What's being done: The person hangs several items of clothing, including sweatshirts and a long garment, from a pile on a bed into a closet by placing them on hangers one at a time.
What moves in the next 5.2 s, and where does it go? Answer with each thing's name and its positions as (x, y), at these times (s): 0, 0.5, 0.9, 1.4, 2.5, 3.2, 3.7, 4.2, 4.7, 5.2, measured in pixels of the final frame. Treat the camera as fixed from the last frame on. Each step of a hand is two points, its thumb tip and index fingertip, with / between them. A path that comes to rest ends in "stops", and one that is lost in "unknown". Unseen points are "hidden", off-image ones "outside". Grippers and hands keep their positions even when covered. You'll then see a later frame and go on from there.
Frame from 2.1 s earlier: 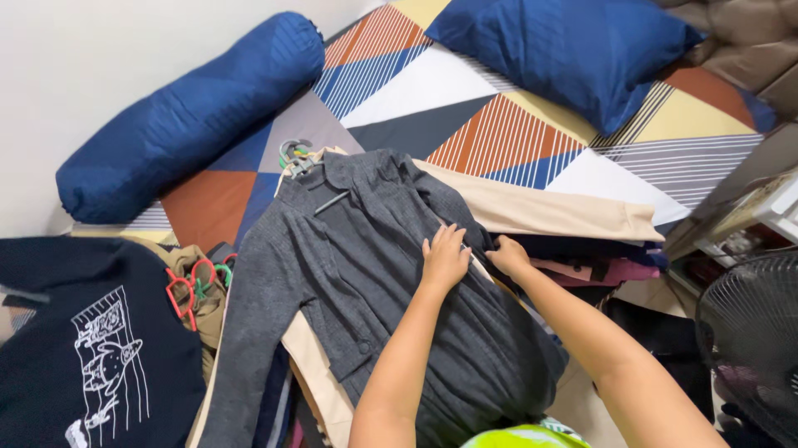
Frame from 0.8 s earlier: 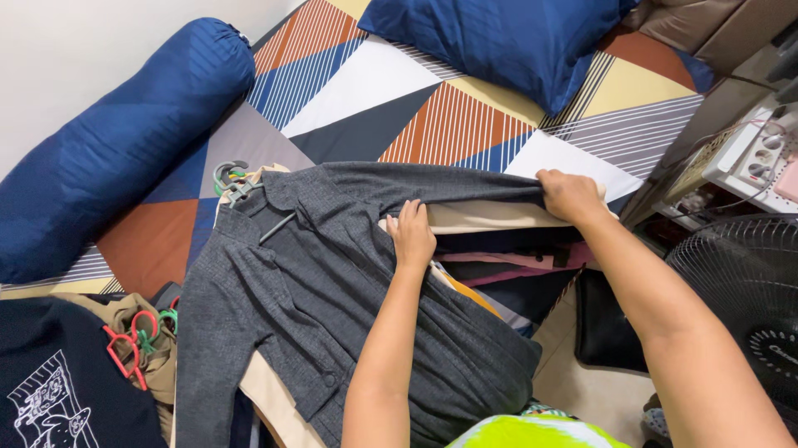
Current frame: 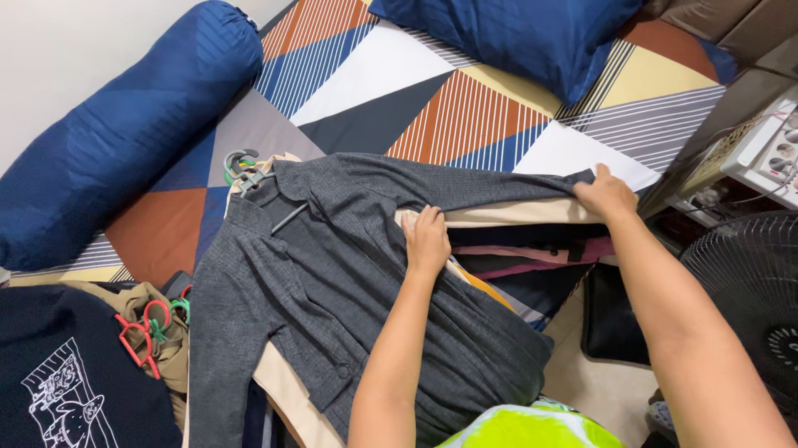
long dark gray cardigan on a hanger: (359, 286) (355, 290) (355, 293) (356, 295) (356, 292) (375, 300) (362, 306) (348, 315) (350, 325) (344, 322)
left hand: (443, 227)/(442, 215) (441, 229)/(440, 216) (441, 232)/(440, 218) (439, 238)/(439, 223) (370, 296)/(359, 279) (365, 246)/(369, 246) (327, 263)/(321, 254) (360, 269)/(362, 268) (357, 274)/(356, 276) (354, 261)/(353, 261)
right hand: (582, 191)/(598, 173) (582, 192)/(605, 187) (580, 191)/(594, 194) (607, 173)/(634, 157) (390, 254)/(395, 251) (402, 267)/(400, 255) (394, 278)/(388, 247) (385, 309)/(371, 271) (427, 318)/(415, 295) (500, 356)/(490, 325)

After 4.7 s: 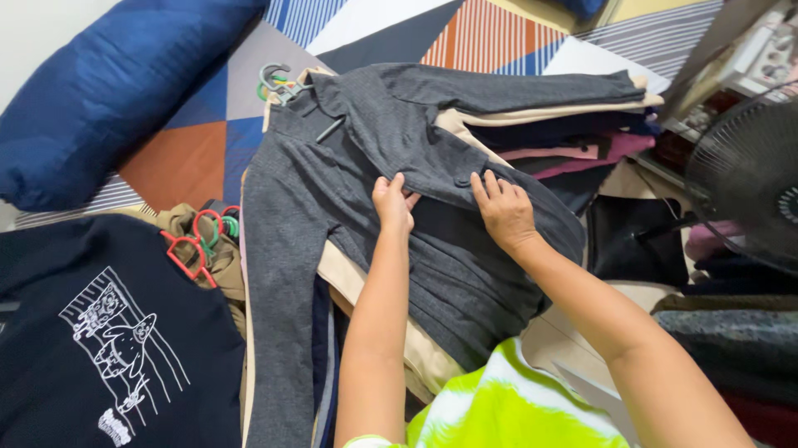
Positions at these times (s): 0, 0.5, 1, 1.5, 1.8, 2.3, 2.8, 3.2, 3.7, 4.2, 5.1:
long dark gray cardigan on a hanger: (405, 212) (403, 212) (399, 206) (417, 214) (414, 222) (413, 209) (416, 212) (415, 207) (416, 217) (401, 241) (401, 241)
left hand: (400, 174)/(400, 176) (395, 164)/(394, 164) (383, 174)/(367, 167) (387, 164)/(381, 154) (379, 156)/(378, 152) (362, 167)/(364, 166) (357, 163)/(357, 166) (355, 145)/(352, 143) (415, 224)/(388, 182) (418, 286)/(397, 264) outside
right hand: (484, 197)/(475, 173) (553, 228)/(547, 197) (539, 290)/(526, 243) (485, 236)/(481, 206) (470, 221)/(461, 194) (441, 224)/(441, 214) (439, 254)/(445, 246) (462, 214)/(467, 213) (448, 257)/(448, 219) (454, 284)/(453, 249) (372, 431)/(347, 384)

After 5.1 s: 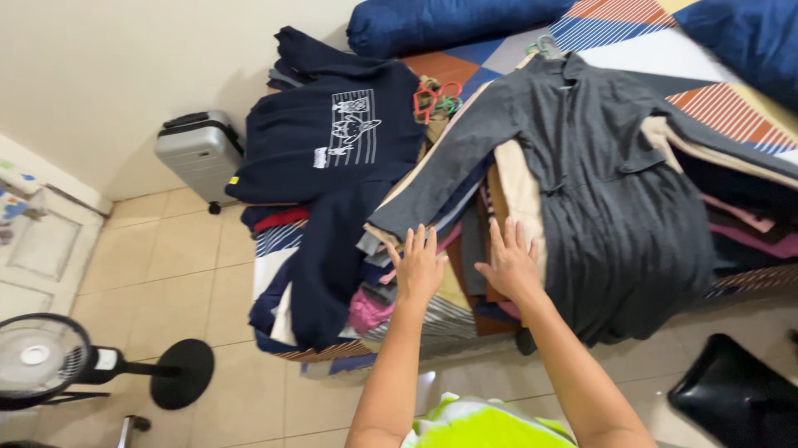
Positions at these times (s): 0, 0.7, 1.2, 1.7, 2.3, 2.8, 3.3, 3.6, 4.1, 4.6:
left hand: (445, 261)/(431, 230) (392, 262)/(381, 231) (447, 248)/(443, 216) (594, 308)/(618, 285) outside outside outside outside outside outside
right hand: (478, 268)/(496, 222) (413, 252)/(440, 215) (468, 247)/(504, 214) (608, 325)/(678, 321) outside outside outside outside outside outside

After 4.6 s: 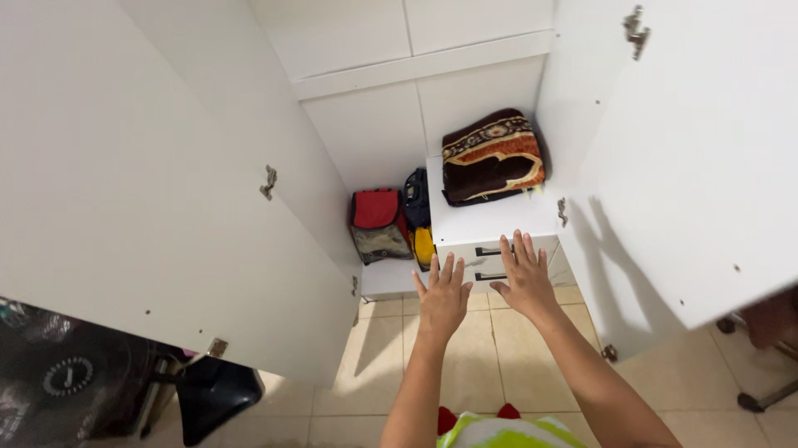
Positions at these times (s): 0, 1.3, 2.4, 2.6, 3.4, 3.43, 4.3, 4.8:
left hand: (469, 284)/(459, 260) (265, 406)/(233, 416) outside outside outside outside outside outside
right hand: (490, 286)/(503, 238) (285, 395)/(238, 384) outside outside outside outside outside outside

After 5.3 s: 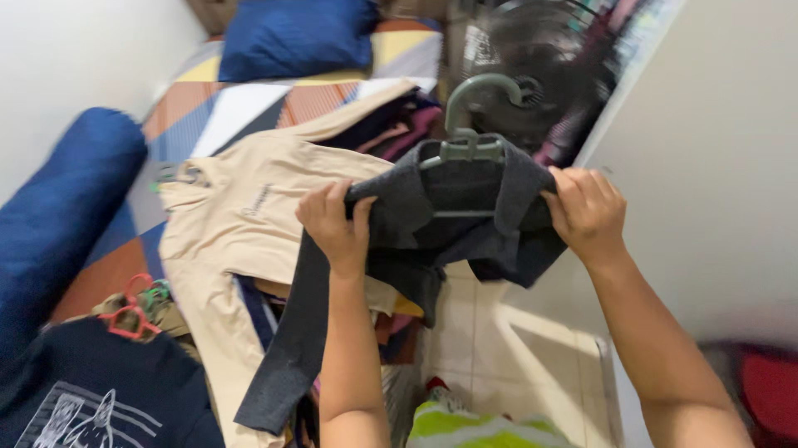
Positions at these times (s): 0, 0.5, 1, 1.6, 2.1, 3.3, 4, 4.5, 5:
long dark gray cardigan on a hanger: (449, 236) (588, 278) (684, 363) outside outside hidden outside outside outside
left hand: (374, 193)/(351, 179) (528, 193)/(499, 174) (669, 224)/(663, 220) outside outside unknown
right hand: (543, 186)/(552, 172) (793, 231)/outside outside outside unknown

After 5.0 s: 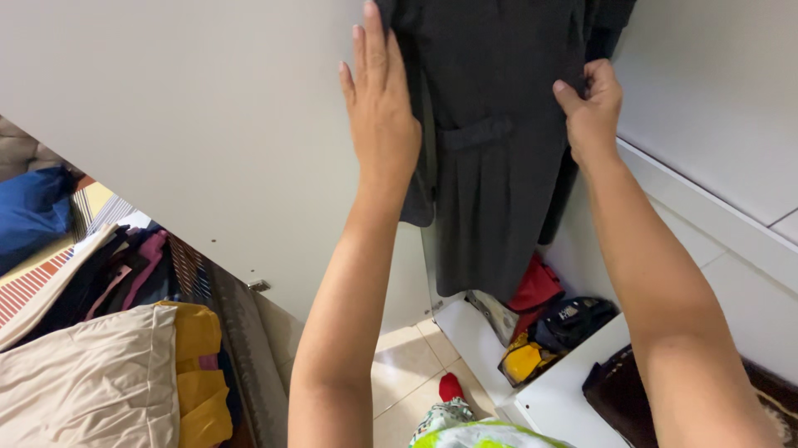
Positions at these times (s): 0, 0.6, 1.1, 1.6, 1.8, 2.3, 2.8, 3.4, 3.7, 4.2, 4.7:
left hand: (378, 97)/(388, 29) (463, 223)/(455, 183) (322, 314)/(295, 291) outside outside outside outside outside outside unknown
right hand: (555, 85)/(570, 76) (496, 186)/(516, 145) (353, 273)/(340, 235) outside/(123, 433) outside outside outside unknown

